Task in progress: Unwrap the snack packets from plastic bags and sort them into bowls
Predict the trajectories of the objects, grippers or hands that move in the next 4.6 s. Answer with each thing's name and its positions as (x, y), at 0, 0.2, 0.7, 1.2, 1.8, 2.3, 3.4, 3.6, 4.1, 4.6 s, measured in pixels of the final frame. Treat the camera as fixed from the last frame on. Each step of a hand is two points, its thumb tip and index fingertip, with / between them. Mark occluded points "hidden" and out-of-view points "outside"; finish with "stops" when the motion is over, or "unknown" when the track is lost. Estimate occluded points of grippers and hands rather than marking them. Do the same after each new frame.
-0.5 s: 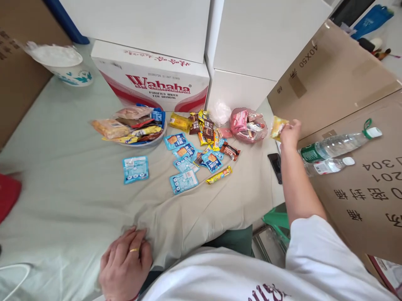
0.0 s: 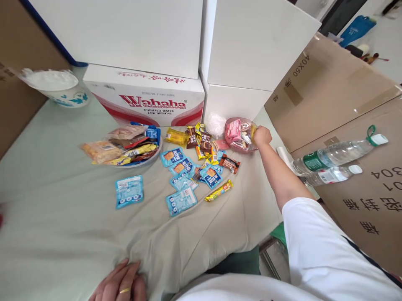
clear plastic wrap sheet: hidden hidden (221, 120) (235, 129) (213, 215) (205, 216) (213, 229) (214, 228) (207, 237) (207, 236)
right hand: (258, 129)/(256, 130) (258, 131)/(258, 132) (228, 113)/(230, 113) (236, 125)/(234, 126) (228, 214)/(224, 214) (225, 210)/(228, 209) (224, 196)/(227, 197) (228, 193)/(231, 196) (227, 200)/(231, 201) (234, 196)/(238, 197)

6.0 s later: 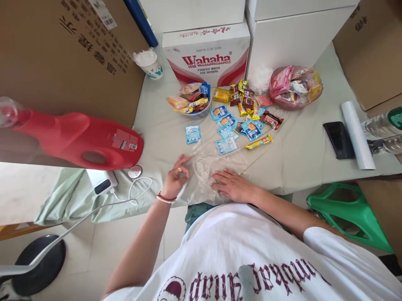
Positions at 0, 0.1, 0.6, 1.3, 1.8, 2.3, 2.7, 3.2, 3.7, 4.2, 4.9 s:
yellow snack packet: (222, 95) (222, 95) (222, 95) (222, 95) (222, 95) (217, 95) (238, 118) (229, 168) (223, 168) stops
clear plastic wrap sheet: (217, 173) (215, 172) (220, 174) (236, 175) (233, 171) (225, 178) (225, 178) (225, 178) (225, 178) (221, 179) (225, 166)
left hand: (187, 175)/(185, 178) (178, 173)/(177, 176) (207, 176)/(204, 162) (222, 170)/(219, 156) (212, 170)/(206, 155) (213, 170)/(206, 156) (212, 170)/(206, 155) (208, 169)/(207, 155) (207, 170)/(203, 155) (192, 187)/(205, 173) (199, 164)/(196, 165)
right hand: (219, 194)/(210, 188) (220, 194)/(211, 188) (233, 193)/(224, 182) (250, 157)/(252, 151) (269, 132)/(270, 134) (222, 99)/(222, 91) (239, 127)/(239, 116) (238, 171)/(232, 161) (230, 174)/(225, 161) (247, 193)/(239, 191) (245, 152)/(244, 152)

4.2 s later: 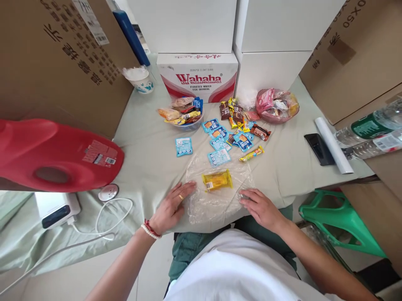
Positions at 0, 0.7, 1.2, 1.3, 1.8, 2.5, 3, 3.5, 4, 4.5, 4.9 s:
yellow snack packet: (217, 180) (217, 180) (217, 180) (208, 181) (211, 179) (214, 176) (204, 169) (242, 129) (275, 95) stops
clear plastic wrap sheet: (217, 192) (220, 178) (215, 180) (206, 179) (227, 179) (212, 174) (203, 168) (243, 127) (274, 95) stops
clear plastic wrap sheet: hidden hidden hidden hidden hidden hidden hidden hidden hidden (250, 89) (246, 67)
left hand: (184, 204)/(199, 187) (191, 177)/(188, 179) (196, 174)/(192, 175) (193, 174)/(191, 175) (208, 182)/(210, 175) (211, 183)/(215, 175) (180, 204)/(186, 197) (181, 202)/(186, 192) (180, 203)/(186, 189) (180, 201)/(185, 191) (181, 199)/(185, 194)
right hand: (246, 206)/(237, 204) (240, 162)/(239, 163) (214, 168)/(210, 169) (214, 181)/(209, 182) (215, 194)/(208, 193) (218, 173)/(217, 173) (210, 175)/(201, 167) unknown

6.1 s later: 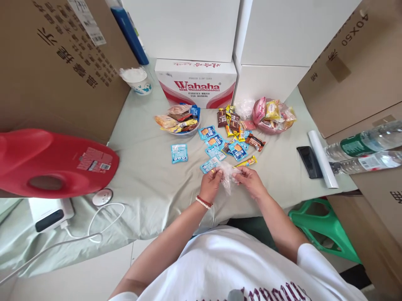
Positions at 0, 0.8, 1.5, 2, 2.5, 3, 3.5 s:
clear plastic wrap sheet: (228, 176) (229, 192) (218, 183) (229, 193) (218, 198) (211, 198) (218, 195)
left hand: (225, 171)/(224, 173) (208, 181)/(210, 185) (200, 192)/(208, 189) (217, 208)/(215, 185) (193, 177)/(194, 181) (185, 183)/(174, 177) (200, 190)/(204, 180)
right hand: (233, 175)/(234, 171) (260, 174)/(256, 171) (230, 171)/(225, 177) (228, 182)/(229, 167) (231, 175)/(234, 167) (230, 175)/(233, 167) (233, 173)/(236, 167)

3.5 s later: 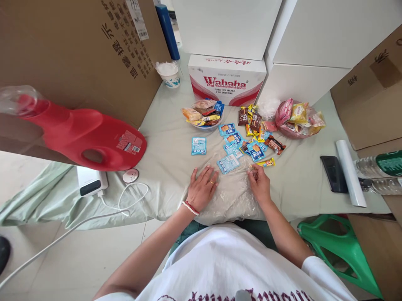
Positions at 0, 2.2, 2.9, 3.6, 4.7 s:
clear plastic wrap sheet: (231, 191) (241, 197) stops
brown chocolate snack packet: (249, 120) (249, 120) (244, 115) hidden (229, 182)
small pink snack packet: (269, 126) hidden (255, 101) (234, 122) hidden
right hand: (249, 172)/(252, 166) (255, 118)/(266, 118) (248, 108)/(255, 105) (238, 126)/(239, 117) (268, 177)/(271, 163)

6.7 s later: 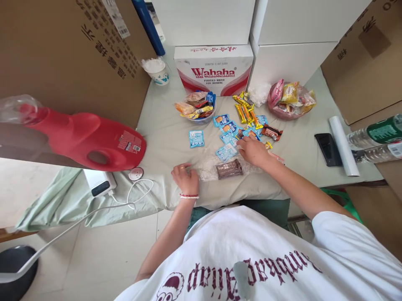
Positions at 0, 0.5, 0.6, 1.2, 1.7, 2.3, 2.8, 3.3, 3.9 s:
clear plastic wrap sheet: (223, 170) (229, 169) (225, 172) (217, 170) (215, 172) (231, 166) (238, 169) (221, 168) (226, 168)
brown chocolate snack packet: (229, 169) (230, 169) (225, 172) (224, 171) (223, 171) (231, 166) (233, 168) (220, 169) (228, 166)
left hand: (190, 170)/(190, 167) (214, 176)/(223, 167) (214, 176)/(223, 167) (216, 158)/(214, 143) (203, 173)/(203, 166) (229, 177)/(235, 172) (227, 182)/(234, 171) (209, 182)/(220, 170) (202, 184)/(207, 180)
right hand: (240, 150)/(237, 146) (228, 156)/(223, 156) (228, 170)/(223, 169) (234, 177)/(229, 179) (232, 177)/(221, 175) (235, 182)/(226, 180) (249, 170)/(250, 170) (222, 173)/(218, 167) (232, 161)/(224, 159)

